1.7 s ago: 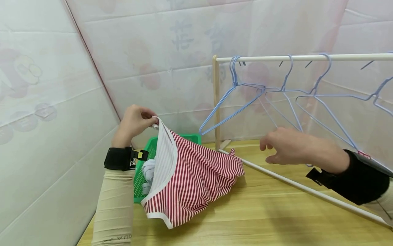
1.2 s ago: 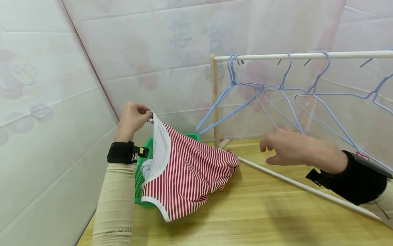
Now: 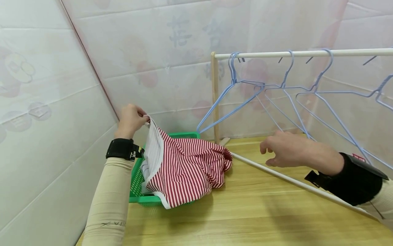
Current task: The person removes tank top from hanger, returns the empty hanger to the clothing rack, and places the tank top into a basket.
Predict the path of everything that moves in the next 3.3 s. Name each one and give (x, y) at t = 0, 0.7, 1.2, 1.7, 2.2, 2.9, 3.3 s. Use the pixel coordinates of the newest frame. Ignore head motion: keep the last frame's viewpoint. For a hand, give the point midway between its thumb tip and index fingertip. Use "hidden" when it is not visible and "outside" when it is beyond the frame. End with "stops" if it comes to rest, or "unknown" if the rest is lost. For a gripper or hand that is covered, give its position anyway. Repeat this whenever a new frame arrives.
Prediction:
red and white striped tank top: (185, 167) (187, 170) (187, 170) (188, 170) (193, 171) stops
left hand: (147, 116) (158, 144) (158, 158) (163, 149) (186, 150) (204, 159) (207, 160)
right hand: (270, 163) (270, 167) (272, 169) (272, 171) (268, 175) (278, 169) (278, 171)

